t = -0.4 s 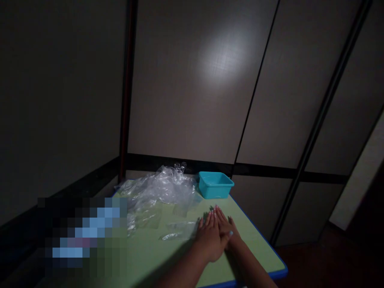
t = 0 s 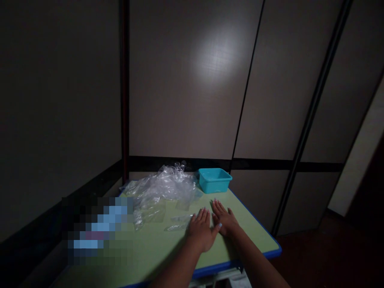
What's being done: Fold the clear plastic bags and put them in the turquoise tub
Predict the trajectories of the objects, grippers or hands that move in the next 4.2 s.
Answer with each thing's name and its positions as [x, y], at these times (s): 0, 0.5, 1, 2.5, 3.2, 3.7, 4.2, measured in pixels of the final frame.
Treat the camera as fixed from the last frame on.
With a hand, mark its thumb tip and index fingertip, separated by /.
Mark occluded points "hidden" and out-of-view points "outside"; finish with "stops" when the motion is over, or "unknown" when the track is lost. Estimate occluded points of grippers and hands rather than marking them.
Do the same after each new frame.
left hand: [219, 223]/[209, 212] [189, 227]/[184, 213] [206, 225]/[200, 209] [185, 221]/[183, 209] [183, 223]/[182, 209] [184, 225]/[182, 210] [190, 216]/[193, 206]
right hand: [213, 215]/[212, 202] [212, 218]/[212, 208] [210, 217]/[211, 204] [208, 210]/[208, 196] [195, 212]/[197, 201] [212, 213]/[214, 203] [215, 214]/[218, 203]

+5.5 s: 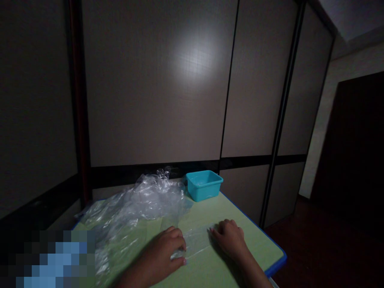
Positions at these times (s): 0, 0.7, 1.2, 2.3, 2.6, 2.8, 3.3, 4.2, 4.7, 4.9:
flat clear plastic bag: [197, 239] [198, 237] [197, 235] [192, 232] [192, 228] [189, 226] [174, 228] [162, 252] stops
left hand: [183, 263]/[184, 255] [183, 263]/[186, 252] [183, 267]/[190, 253] [191, 282]/[197, 245] [191, 283]/[198, 245] [192, 282]/[198, 245] [192, 278]/[199, 252] [169, 213]/[173, 226] [175, 223]/[175, 230] [172, 228]/[173, 224]
right hand: [213, 229]/[219, 235] [215, 231]/[216, 232] [214, 226]/[214, 219] [207, 231]/[204, 218] [207, 226]/[204, 211] [206, 228]/[204, 209] [191, 244]/[189, 217] [179, 273]/[167, 244] [179, 276]/[164, 261] [181, 275]/[165, 257]

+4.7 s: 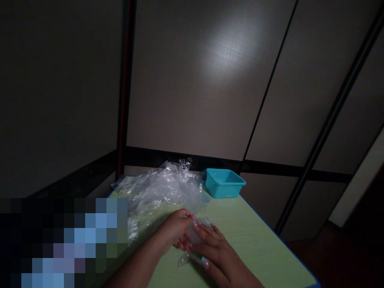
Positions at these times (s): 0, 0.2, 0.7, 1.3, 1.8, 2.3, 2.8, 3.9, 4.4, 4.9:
flat clear plastic bag: [193, 238] [193, 239] [194, 242] [195, 242] [195, 243] [193, 246] [192, 246] [198, 239] stops
left hand: [198, 214]/[195, 220] [194, 217]/[194, 214] [192, 232]/[196, 218] [187, 243]/[195, 222] [186, 231]/[192, 224] [180, 246]/[192, 225] [183, 236]/[188, 217] unknown
right hand: [202, 266]/[188, 247] [204, 265]/[190, 243] [205, 254]/[202, 224] [215, 246]/[206, 218] [216, 250]/[202, 221] [217, 252]/[200, 224] [217, 252]/[199, 225] [214, 248]/[203, 222] [221, 273]/[212, 252] [221, 269]/[213, 251]

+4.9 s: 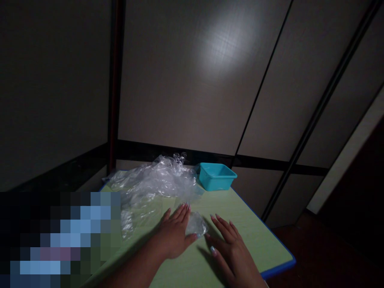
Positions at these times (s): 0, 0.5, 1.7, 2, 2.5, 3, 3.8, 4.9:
right hand: [212, 252]/[205, 237] [208, 252]/[203, 227] unknown

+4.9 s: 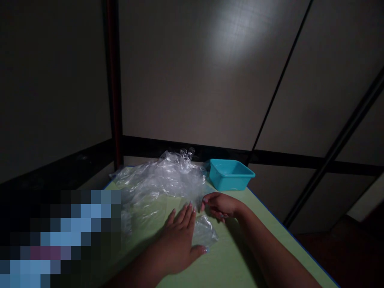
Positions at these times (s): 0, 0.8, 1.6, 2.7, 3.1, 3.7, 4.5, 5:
right hand: [203, 202]/[202, 209] [198, 210]/[206, 220] [195, 209]/[210, 221] [197, 198]/[199, 226] [199, 199]/[204, 222] [211, 219]/[212, 232] [216, 232]/[224, 244] [209, 233]/[214, 243]

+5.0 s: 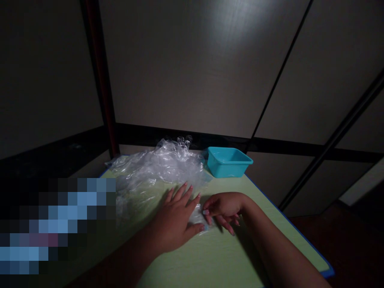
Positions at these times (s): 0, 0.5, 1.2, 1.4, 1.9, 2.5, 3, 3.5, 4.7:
left hand: [204, 227]/[202, 199] [198, 234]/[209, 228] [198, 220]/[200, 207] [199, 234]/[195, 213] [187, 193]/[188, 190] [184, 214]/[196, 209] [192, 225]/[200, 216] [187, 211]/[194, 206] [188, 204]/[189, 199]
right hand: [204, 216]/[209, 225] [204, 209]/[210, 222] [206, 207]/[208, 213] [204, 209]/[206, 211] [206, 211]/[203, 208] [212, 216]/[204, 207] [212, 216]/[205, 206] [210, 217]/[205, 209] [211, 214]/[203, 203]

